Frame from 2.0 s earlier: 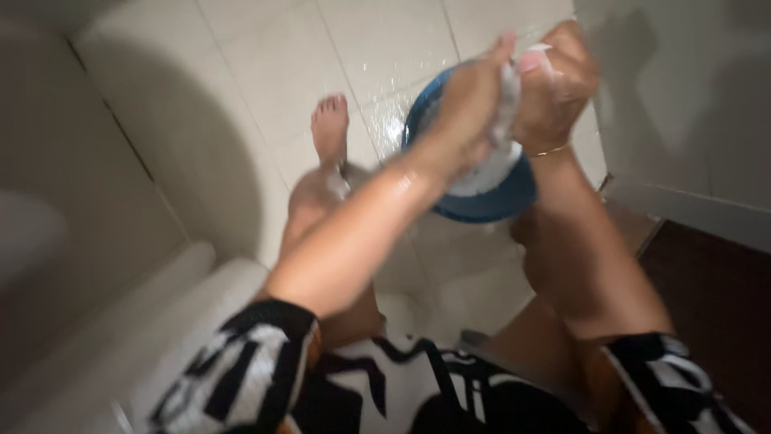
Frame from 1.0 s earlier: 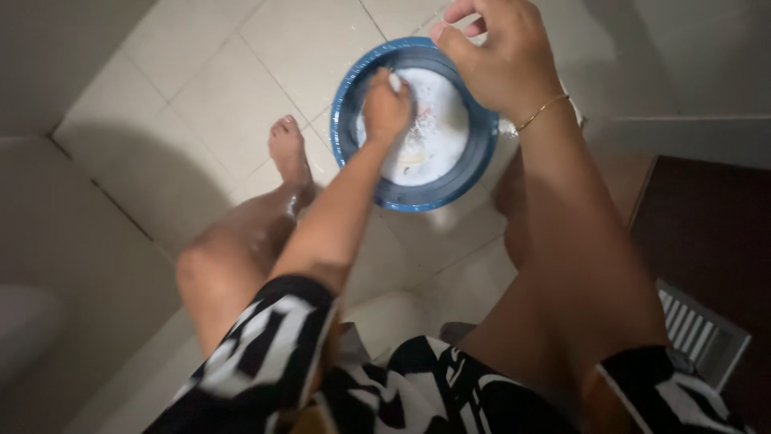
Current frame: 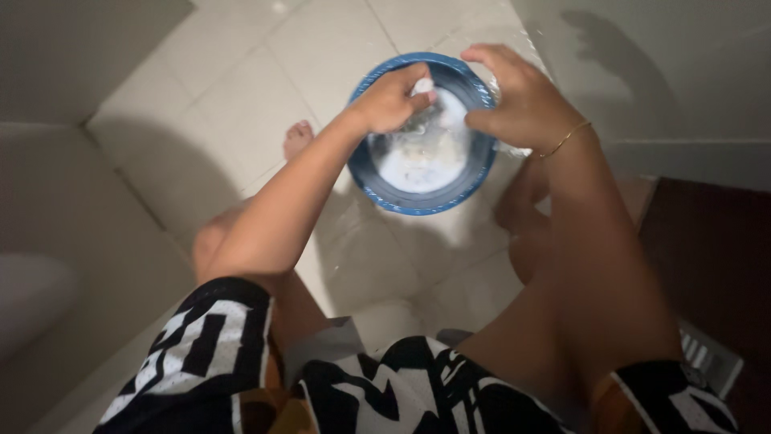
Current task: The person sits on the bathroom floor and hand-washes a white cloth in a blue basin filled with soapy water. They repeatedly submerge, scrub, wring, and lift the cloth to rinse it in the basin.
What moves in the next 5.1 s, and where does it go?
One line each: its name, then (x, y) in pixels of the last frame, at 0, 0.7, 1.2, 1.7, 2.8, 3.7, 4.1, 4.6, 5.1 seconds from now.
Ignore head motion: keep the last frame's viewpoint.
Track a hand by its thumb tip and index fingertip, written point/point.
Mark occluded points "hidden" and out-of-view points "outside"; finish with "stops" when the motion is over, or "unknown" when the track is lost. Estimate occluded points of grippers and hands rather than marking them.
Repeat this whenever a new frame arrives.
white patterned cloth: (419, 111) (372, 117) (366, 104) (387, 114) (414, 108) (402, 96) (377, 108) (407, 89) (380, 106)
left hand: (433, 101)/(430, 87) (344, 111)/(327, 96) (337, 105)/(324, 86) (362, 106)/(333, 97) (368, 129)/(382, 112) (349, 72)/(352, 62) (338, 76)/(361, 77) (337, 59)/(338, 64) (293, 51)/(323, 55)
right hand: (467, 119)/(463, 63) (422, 112)/(422, 113) (424, 116)/(422, 115) (455, 85)/(466, 97) (546, 9)/(555, 10) (487, 30)/(499, 28) (427, 123)/(433, 114) (463, 85)/(473, 88) (439, 137)/(435, 116)

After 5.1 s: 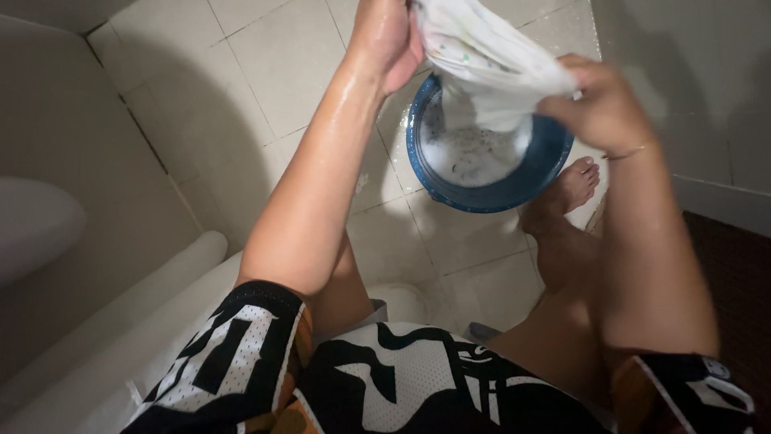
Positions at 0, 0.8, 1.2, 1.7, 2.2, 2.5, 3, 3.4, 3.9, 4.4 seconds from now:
white patterned cloth: (488, 60) (547, 47) (526, 76) (504, 63) (462, 89) (529, 68) (497, 56) (498, 53) (539, 68) (528, 97)
left hand: outside outside/(454, 10) (518, 29)/(531, 61) outside/(491, 40) (485, 10)/(445, 31) (469, 5)/(472, 36) (499, 22)/(517, 53) outside/(464, 25) outside/(465, 21) (496, 36)/(510, 65)
right hand: (534, 108)/(535, 85) (631, 63)/(597, 23) (535, 53)/(539, 67) (508, 76)/(515, 54) (478, 129)/(471, 98) (563, 90)/(544, 53) (507, 68)/(515, 82) (519, 73)/(528, 42) (580, 83)/(566, 60) (504, 63)/(514, 78)

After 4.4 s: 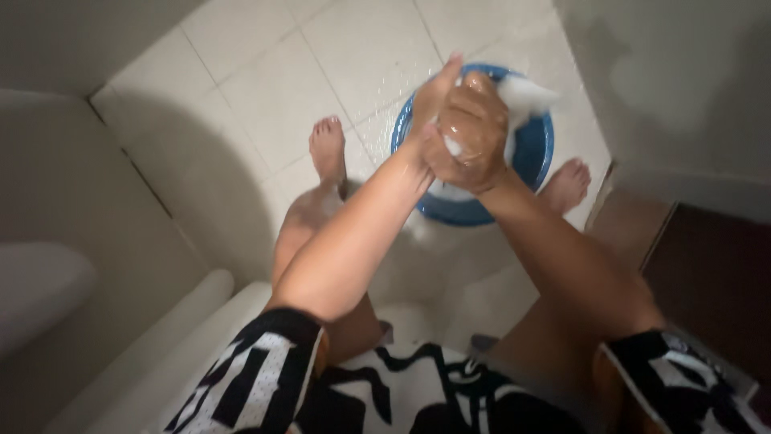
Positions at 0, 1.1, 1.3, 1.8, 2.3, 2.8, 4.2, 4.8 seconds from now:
white patterned cloth: (506, 102) (509, 103) (547, 110) (450, 82) (481, 102) (487, 103) (495, 75) (456, 78)
left hand: (466, 50)/(486, 74) (497, 61)/(514, 92) (500, 48)/(509, 85) (397, 1)/(410, 38) (480, 50)/(498, 78) (474, 36)/(484, 69) (455, 23)/(471, 53) outside/(374, 23)
right hand: (477, 75)/(490, 87) (490, 79)/(495, 83) (473, 104)/(477, 93) (473, 129)/(473, 93) (474, 88)/(489, 96) (512, 58)/(522, 44) (516, 41)/(530, 29) (513, 86)/(512, 74)

